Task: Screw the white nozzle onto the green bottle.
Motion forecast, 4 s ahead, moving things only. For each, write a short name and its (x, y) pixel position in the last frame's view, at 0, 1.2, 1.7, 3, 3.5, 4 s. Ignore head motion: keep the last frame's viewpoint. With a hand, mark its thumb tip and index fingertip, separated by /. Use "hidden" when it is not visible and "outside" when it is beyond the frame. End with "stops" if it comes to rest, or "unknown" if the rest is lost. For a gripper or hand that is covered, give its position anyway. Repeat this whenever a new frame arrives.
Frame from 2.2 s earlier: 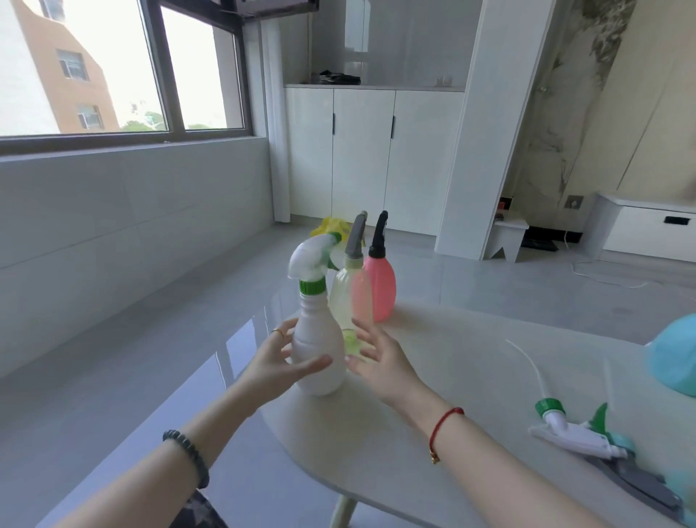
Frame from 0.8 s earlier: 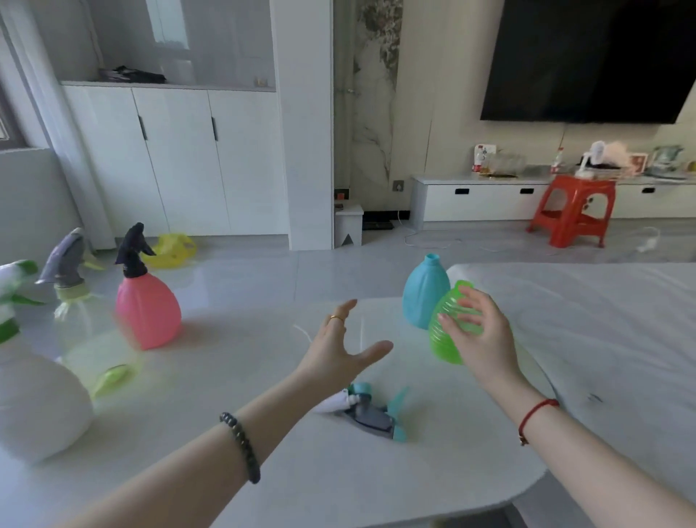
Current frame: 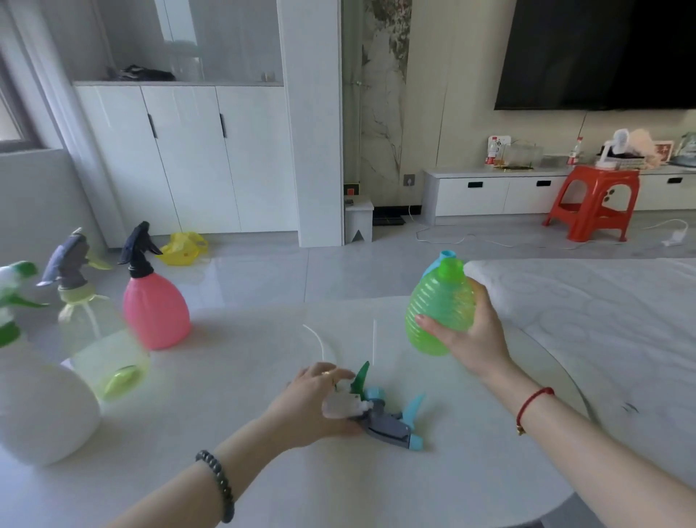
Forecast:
green ribbed bottle: (440, 309) (264, 413) (263, 412) (247, 421) stops
white nozzle with green trigger: (346, 402) (128, 205) (249, 303) (267, 329) stops
left hand: (363, 426)/(355, 370) (102, 170)/(160, 220) (246, 294)/(255, 315) (274, 341)/(266, 324) stops
right hand: (416, 316)/(450, 276) (234, 437)/(273, 363) (236, 433)/(274, 361) (234, 372)/(251, 350) (239, 371)/(236, 350) (236, 372)/(247, 353)

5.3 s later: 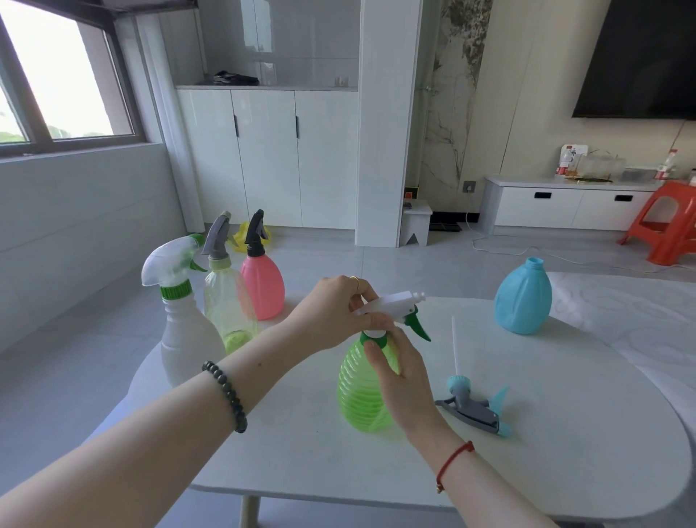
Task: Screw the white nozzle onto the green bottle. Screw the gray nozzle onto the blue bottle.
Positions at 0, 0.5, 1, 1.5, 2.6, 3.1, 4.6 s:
green ribbed bottle: (368, 385) (367, 385) (351, 352) (315, 303) (314, 288) stops
white nozzle with green trigger: (389, 309) (389, 309) (372, 279) (323, 246) (314, 236) stops
blue bottle: (523, 297) (523, 297) (523, 297) (523, 297) (523, 297) (523, 288) (374, 359)
gray nozzle with blue trigger: (473, 409) (473, 409) (473, 409) (473, 409) (473, 409) (473, 409) (457, 207)
left hand: (394, 322)/(378, 308) (393, 321)/(376, 307) (362, 388)/(339, 324) (325, 320)/(298, 288) (487, 303)/(475, 274) (526, 290)/(504, 263) (391, 368)/(363, 318)
right hand: (362, 342)/(359, 328) (357, 342)/(360, 331) (355, 311)/(349, 299) (310, 286)/(327, 276) (509, 293)/(531, 269) (503, 298)/(538, 271) (434, 191)/(433, 213)

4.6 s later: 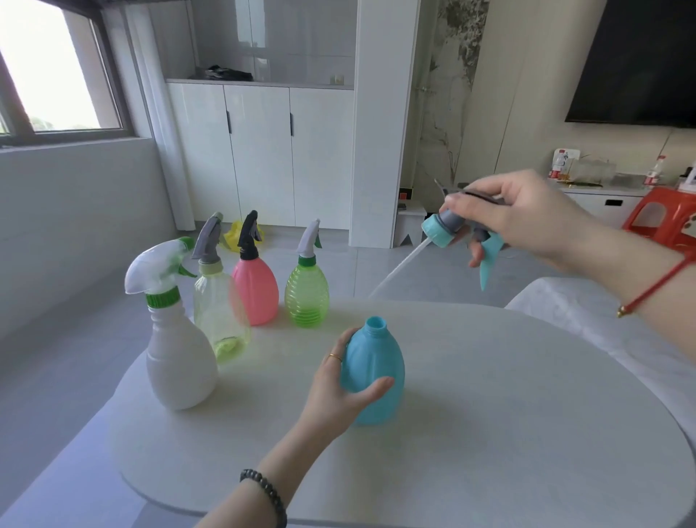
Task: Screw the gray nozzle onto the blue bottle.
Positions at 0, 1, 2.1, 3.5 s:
blue bottle: (374, 371) (373, 373) (373, 373) (291, 331)
gray nozzle with blue trigger: (470, 216) (385, 310) (380, 296) (288, 261)
left hand: (392, 381)/(363, 327) (396, 381)/(364, 325) (395, 379)/(362, 325) (296, 331)/(275, 300)
right hand: (443, 197)/(441, 221) (346, 300)/(380, 319) (374, 309)/(368, 297) (273, 356)/(305, 306)

